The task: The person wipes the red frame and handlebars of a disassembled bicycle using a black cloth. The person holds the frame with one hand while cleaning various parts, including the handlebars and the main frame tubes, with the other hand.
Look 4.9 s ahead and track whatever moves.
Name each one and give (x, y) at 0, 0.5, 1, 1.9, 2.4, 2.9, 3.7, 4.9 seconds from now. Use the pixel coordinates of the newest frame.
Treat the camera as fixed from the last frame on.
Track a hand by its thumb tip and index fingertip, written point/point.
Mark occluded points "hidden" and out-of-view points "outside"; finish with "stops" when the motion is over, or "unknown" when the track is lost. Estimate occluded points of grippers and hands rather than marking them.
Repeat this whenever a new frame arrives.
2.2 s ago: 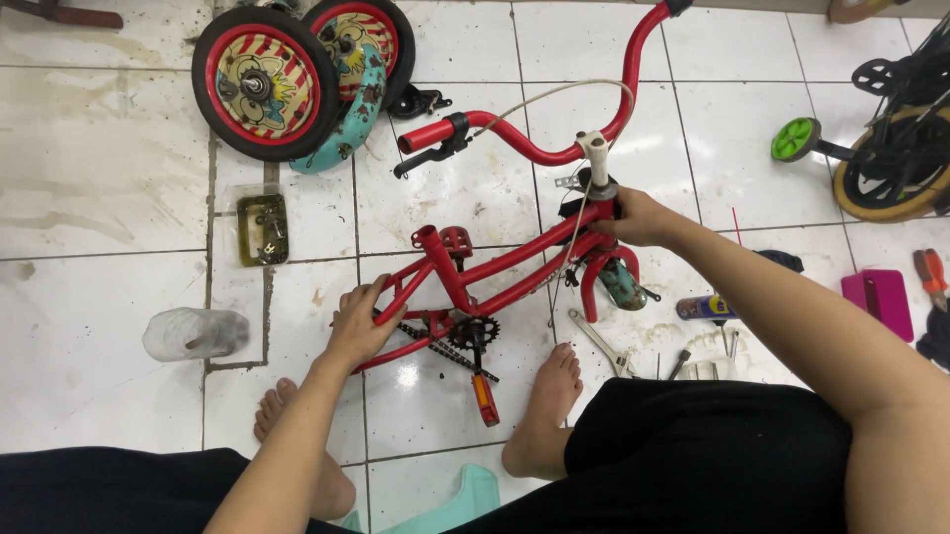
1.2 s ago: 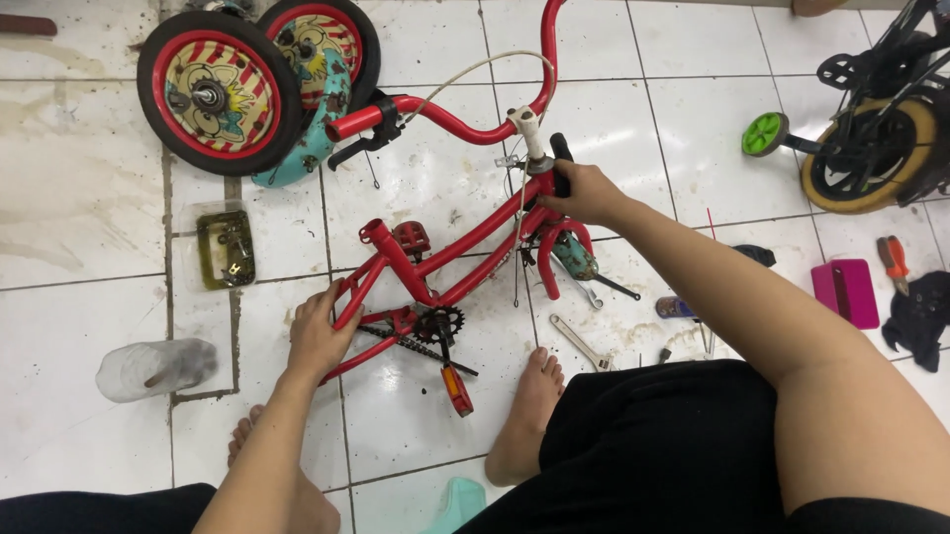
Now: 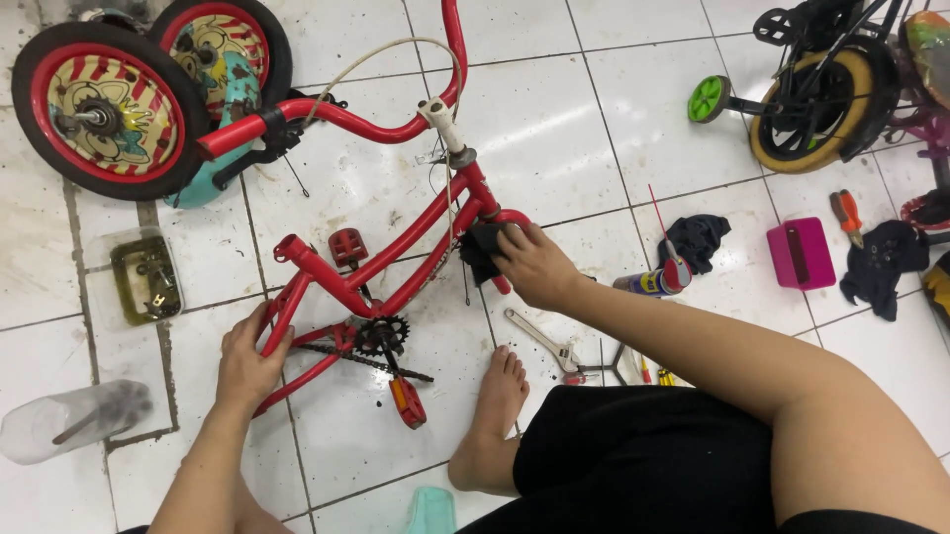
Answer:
black cloth: (482, 251) (503, 251) (561, 270) (527, 207) (553, 173) (483, 205) (482, 200) (470, 218)
right hand: (516, 275)/(497, 253) (508, 230)/(526, 237) (552, 243)/(554, 245) (550, 236)/(544, 222) (557, 193)/(553, 174) (488, 237)/(479, 216) (494, 213)/(494, 196) (484, 225)/(482, 209)

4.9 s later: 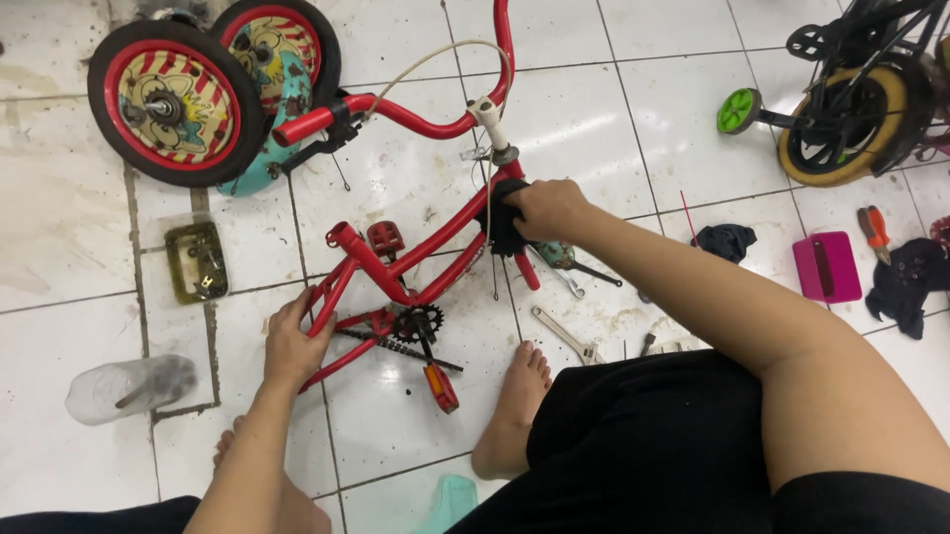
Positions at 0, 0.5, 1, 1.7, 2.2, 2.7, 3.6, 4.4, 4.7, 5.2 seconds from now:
black cloth: (505, 217) (474, 257) (458, 282) (449, 286) (466, 272) (506, 163) (511, 130) (507, 112) (505, 119) (506, 110)
red bicycle frame with handlebars: (433, 245) (444, 250) (455, 251) (451, 252) (446, 251) (437, 249) (438, 243) stops
right hand: (518, 223)/(516, 208) (486, 273)/(479, 255) (469, 316)/(446, 286) (475, 306)/(458, 289) (487, 291)/(489, 283) (522, 186)/(528, 162) (508, 183)/(503, 162) (516, 147)/(514, 126) (522, 158)/(514, 135) (505, 157)/(512, 132)

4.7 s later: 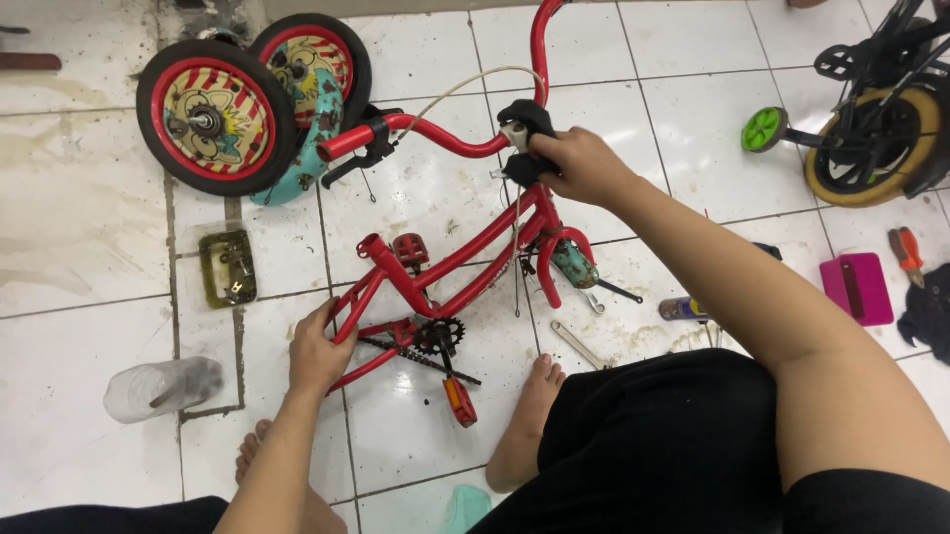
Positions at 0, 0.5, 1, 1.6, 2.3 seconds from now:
black cloth: (527, 139) (527, 131) (527, 137) (561, 141) (382, 259)
left hand: (355, 332)/(335, 302) (356, 332)/(335, 303) (358, 332)/(337, 305) (364, 333)/(341, 304) (376, 323)/(349, 296)
right hand: (543, 177)/(535, 156) (526, 176)/(534, 153) (543, 180)/(524, 158) (570, 171)/(572, 144) (395, 288)/(388, 230)

